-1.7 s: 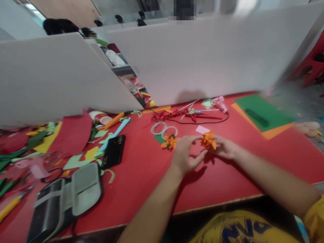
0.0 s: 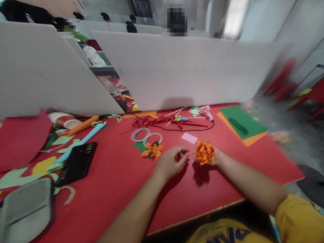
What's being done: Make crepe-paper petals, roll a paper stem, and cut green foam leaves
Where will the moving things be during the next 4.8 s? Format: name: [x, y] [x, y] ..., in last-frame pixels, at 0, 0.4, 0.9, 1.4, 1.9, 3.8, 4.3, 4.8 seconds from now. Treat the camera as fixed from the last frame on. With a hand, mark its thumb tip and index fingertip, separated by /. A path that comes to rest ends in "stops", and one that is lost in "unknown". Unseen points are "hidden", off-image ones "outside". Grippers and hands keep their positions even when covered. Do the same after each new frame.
orange paper flower: [205, 153] [198, 148] [190, 149] [189, 152] [138, 139] [124, 155] stops
left hand: [187, 155]/[188, 154] [189, 157]/[190, 154] [185, 154]/[185, 139] [191, 159]/[189, 144] [148, 142]/[136, 131] [114, 137]/[109, 136] [181, 158]/[180, 160] [182, 158]/[183, 161]
right hand: [198, 148]/[198, 150] [193, 150]/[193, 146] [193, 149]/[194, 147] [193, 152]/[194, 154] [192, 147]/[195, 145] [190, 153]/[189, 152] [205, 137]/[203, 136] [237, 133]/[239, 132]

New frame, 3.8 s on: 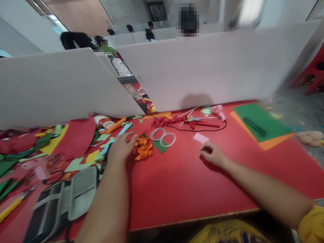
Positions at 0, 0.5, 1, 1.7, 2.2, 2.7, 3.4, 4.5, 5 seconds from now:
large green sheet: [261, 122] [261, 122] [262, 125] [230, 169] [227, 168] [232, 174] [232, 176] [228, 167] [220, 161]
large orange sheet: [268, 144] [268, 144] [261, 147] [221, 192] [252, 192] stops
dark green utility knife: [255, 127] [255, 127] [253, 131] [234, 175] [237, 134] [235, 142] [230, 152] [240, 134] [244, 136]
small pink paper piece: [201, 138] [201, 138] [201, 138] [196, 138] [198, 140] [199, 139] [187, 139] stops
left hand: [137, 135]/[134, 134] [193, 157]/[193, 160] [195, 158]/[195, 160] [212, 154]/[203, 142] [206, 155]/[200, 140] [206, 150]/[204, 143] [207, 147]/[205, 142] [207, 151]/[204, 145] [195, 138]/[196, 138]
right hand: [202, 153]/[201, 152] [217, 138]/[215, 137] [254, 134]/[256, 132] [243, 174]/[234, 168] [241, 138]/[239, 134] [233, 147]/[238, 145] [231, 164]/[234, 154] [241, 136]/[241, 134] [233, 147]/[232, 145]

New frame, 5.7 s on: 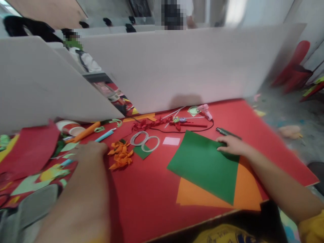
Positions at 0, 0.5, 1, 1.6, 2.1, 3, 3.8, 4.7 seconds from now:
large green sheet: [207, 164] [206, 171] stops
light blue paper roll: [91, 145] [161, 147] [181, 156] [176, 156] [178, 159] [180, 159] [178, 162] [180, 159]
left hand: [105, 141]/[98, 142] [163, 149]/[168, 142] [185, 157]/[192, 147] [187, 158]/[191, 148] [188, 161]/[192, 152] [188, 162]/[193, 152] [188, 162]/[193, 150] [187, 161]/[197, 151]
right hand: [218, 149]/[218, 148] [218, 150]/[217, 147] [202, 160]/[198, 151] [204, 156]/[201, 156] [203, 158]/[204, 162] [204, 152]/[206, 152] [205, 150]/[208, 147] [212, 143]/[214, 143]

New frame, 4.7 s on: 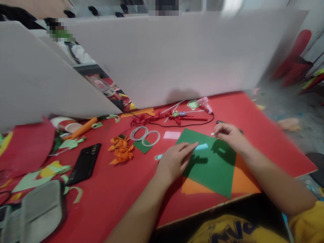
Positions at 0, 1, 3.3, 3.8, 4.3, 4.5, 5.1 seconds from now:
light blue paper roll: [182, 151] [185, 146] [185, 148] [180, 153] [181, 153] [180, 152] [177, 158]
left hand: [189, 153]/[198, 144] [188, 148]/[190, 142] [189, 150]/[191, 143] [190, 150]/[195, 143] [191, 151]/[195, 143] [190, 149]/[193, 142] [177, 139]/[176, 140]
right hand: [214, 135]/[216, 135] [235, 120]/[234, 114] [258, 109]/[258, 106] unknown

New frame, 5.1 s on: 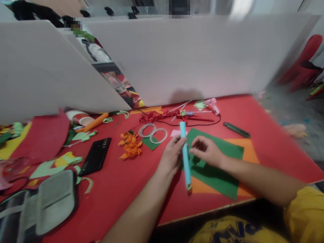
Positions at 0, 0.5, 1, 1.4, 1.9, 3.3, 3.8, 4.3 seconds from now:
light blue paper roll: [185, 156] [189, 151] [189, 148] [190, 148] [192, 147] [193, 148] stops
left hand: [186, 137]/[184, 138] [188, 138]/[183, 139] [190, 140]/[183, 139] [191, 141]/[184, 140] [196, 145]/[190, 142] [196, 145]/[193, 144] [196, 146]/[192, 146] [195, 145]/[192, 146]
right hand: [187, 152]/[193, 147] [188, 152]/[192, 150] [192, 150]/[192, 151] [194, 151]/[196, 151] [195, 150]/[197, 149] stops

